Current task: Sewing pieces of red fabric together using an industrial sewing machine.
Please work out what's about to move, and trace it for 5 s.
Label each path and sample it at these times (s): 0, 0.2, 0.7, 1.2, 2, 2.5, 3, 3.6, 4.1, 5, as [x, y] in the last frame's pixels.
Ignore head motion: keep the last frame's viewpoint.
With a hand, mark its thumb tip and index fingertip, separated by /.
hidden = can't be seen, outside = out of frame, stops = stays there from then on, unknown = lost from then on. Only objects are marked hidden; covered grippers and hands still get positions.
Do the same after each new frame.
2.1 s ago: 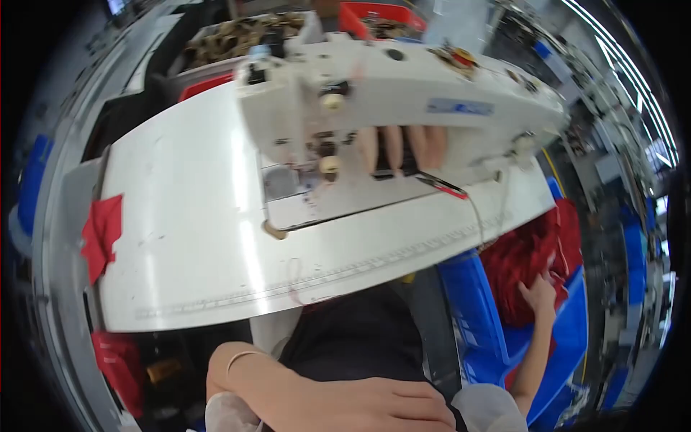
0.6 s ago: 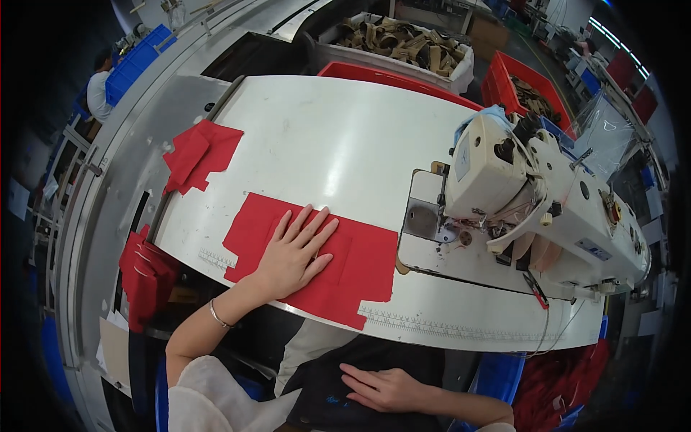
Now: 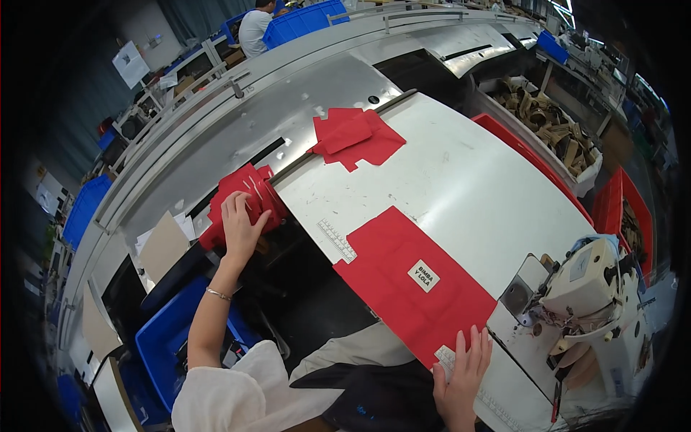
red fabric panel with white logo patch: [416, 283] [416, 282] [414, 283] [414, 283] [449, 256] hidden hidden [476, 319] [474, 318] hidden
red fabric panel with white stripe: [232, 205] [231, 206] [225, 206] [379, 276] [420, 289] [426, 289] [441, 303] [446, 307] [446, 306] [451, 285]
left hand: [260, 208]/[253, 197] [247, 223]/[239, 212] [195, 178]/[196, 179] [407, 362]/[427, 351] [418, 236]/[419, 224] [487, 328]/[489, 322] [489, 329]/[491, 328] [493, 318]/[499, 315] [493, 327]/[497, 324] [497, 320]/[504, 318]
right hand: [436, 366]/[462, 335] [441, 364]/[462, 336] [447, 365]/[461, 341] [416, 308]/[403, 305] [472, 292]/[481, 300] [487, 341]/[489, 334] [484, 348]/[493, 332] [490, 337]/[490, 332] [493, 335]/[488, 330] [482, 357]/[490, 343]

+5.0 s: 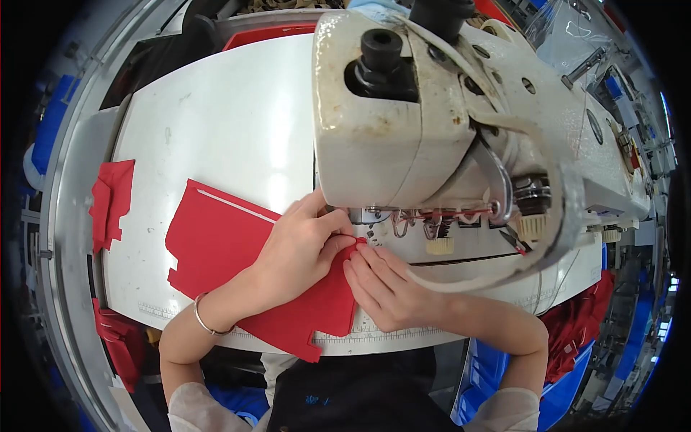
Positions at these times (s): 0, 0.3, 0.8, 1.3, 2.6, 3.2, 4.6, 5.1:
red fabric panel with white stripe: [250, 265] [254, 258] [252, 258] [250, 257] [277, 245] [278, 246] [266, 234] [259, 220]
left hand: [344, 243]/[350, 235] [342, 241]/[337, 238] [344, 240]/[339, 239] [342, 239]/[337, 238] [340, 211]/[343, 192] [337, 211]/[342, 192] [327, 248]/[342, 237] [334, 243]/[343, 230]
right hand: [370, 289]/[362, 272] [367, 293]/[359, 269] [372, 291]/[363, 267] [372, 293]/[362, 267] [375, 258]/[363, 236] [387, 240]/[372, 221] [377, 284]/[373, 268] [373, 274]/[361, 260]

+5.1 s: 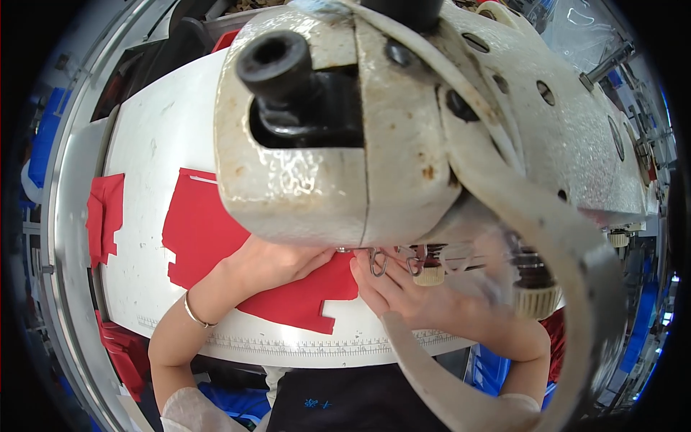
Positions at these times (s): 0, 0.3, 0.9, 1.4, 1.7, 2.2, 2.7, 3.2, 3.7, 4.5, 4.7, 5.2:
red fabric panel with white stripe: [238, 243] [233, 242] [237, 234] [248, 238] [246, 239] [275, 248] [247, 228] stops
black care labels: hidden hidden hidden hidden hidden hidden hidden [494, 212] [372, 321] [362, 322] [347, 346] [344, 346]
left hand: [325, 254]/[333, 240] [321, 244]/[332, 229] [329, 237]/[336, 221] [342, 281]/[343, 256] [339, 280]/[341, 257] [289, 194]/[304, 173] [301, 285]/[311, 265] [369, 352]/[386, 342] [364, 310]/[386, 301] [361, 319]/[384, 308] [344, 343]/[360, 346] [339, 351]/[350, 346]
right hand: [367, 286]/[352, 273] [370, 267]/[357, 256] [377, 253]/[356, 245] [382, 266]/[364, 248] [381, 268]/[364, 250] [377, 284]/[366, 269] [500, 227]/[497, 207] [498, 219]/[499, 216] [468, 230]/[468, 208] [371, 365]/[372, 360] [373, 364]/[367, 334] [356, 380]/[367, 329]

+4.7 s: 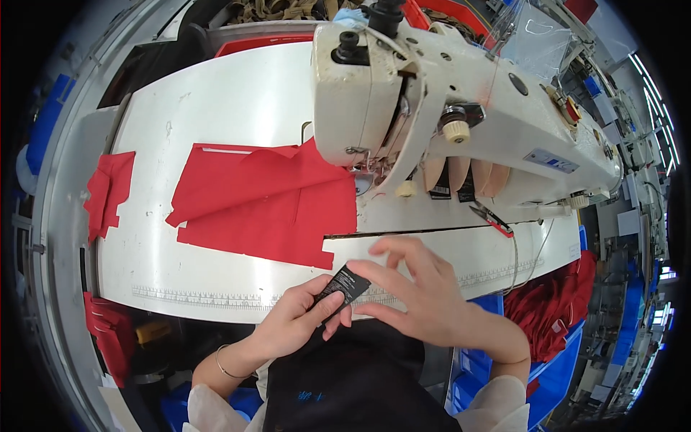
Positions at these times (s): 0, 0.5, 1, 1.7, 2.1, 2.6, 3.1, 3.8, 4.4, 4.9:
red fabric panel with white stripe: [254, 181] [254, 181] [254, 181] [254, 181] [254, 181] [236, 178] [259, 192] [239, 215] stops
black care labels: [341, 291] [338, 292] [345, 293] [345, 296] [339, 298] [329, 209] hidden hidden hidden hidden
left hand: [339, 290]/[352, 297] [333, 299]/[343, 298] [342, 297]/[348, 300] [347, 297]/[349, 305] [342, 300]/[344, 314] [303, 166]/[305, 150] [328, 215]/[334, 199] [316, 217]/[322, 210] stops
right hand: [365, 308]/[361, 270] [349, 328]/[360, 269] [354, 325]/[364, 270] [361, 318]/[367, 277] [376, 309]/[367, 292] [379, 243]/[374, 221] [359, 234]/[343, 215] [362, 250]/[356, 240] [360, 245]/[356, 236] [362, 251]/[356, 238]

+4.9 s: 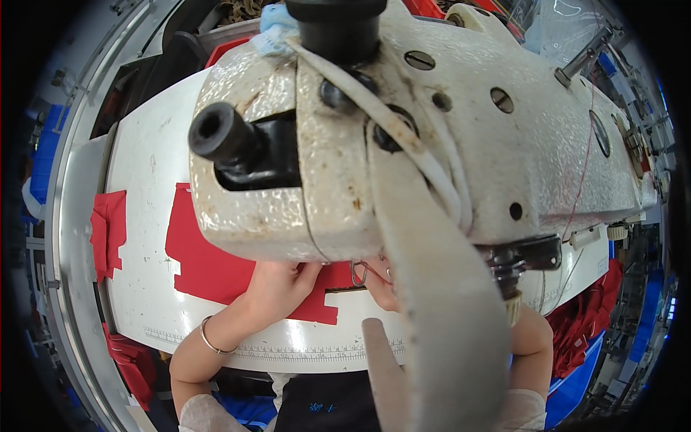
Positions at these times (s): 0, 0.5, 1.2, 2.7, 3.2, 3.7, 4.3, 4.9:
red fabric panel with white stripe: [232, 270] [231, 270] [230, 280] [231, 266] [235, 261] [214, 214] [239, 211] [288, 332]
left hand: [317, 260]/[324, 252] [317, 261]/[324, 253] [317, 274]/[333, 260] [329, 285]/[341, 264] [317, 292]/[339, 266] [301, 250]/[318, 235] [255, 190]/[272, 166] [325, 270]/[309, 256]
right hand: [371, 288]/[363, 276] [365, 293]/[363, 280] [382, 287]/[383, 281] [390, 292]/[398, 292] [393, 290]/[394, 292] [391, 265]/[381, 253] [386, 274]/[393, 273] [351, 362]/[322, 342]

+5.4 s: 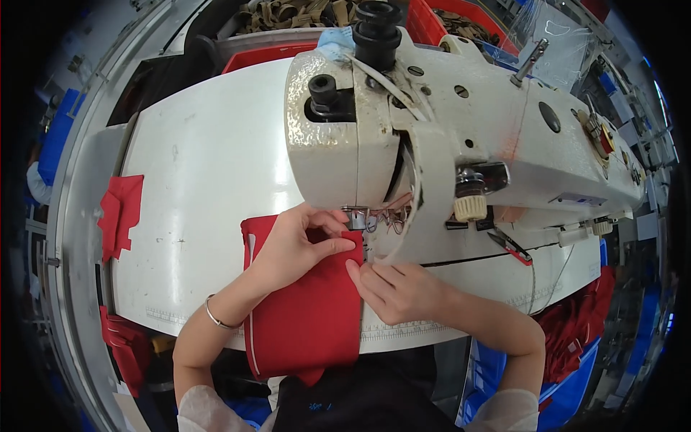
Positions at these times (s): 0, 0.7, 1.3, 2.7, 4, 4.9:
red fabric panel with white stripe: [304, 302] [306, 298] [311, 295] [305, 284] [307, 276] [277, 236]
left hand: [349, 246]/[341, 227] [351, 243]/[344, 221] [337, 254]/[343, 238] [332, 385]/[340, 373] [354, 311]/[356, 271] [346, 293]/[351, 261]
right hand: [377, 282]/[360, 264] [382, 286]/[364, 264] [379, 281]/[372, 268] [367, 367]/[347, 352] [381, 380]/[373, 366] [386, 303]/[370, 290]

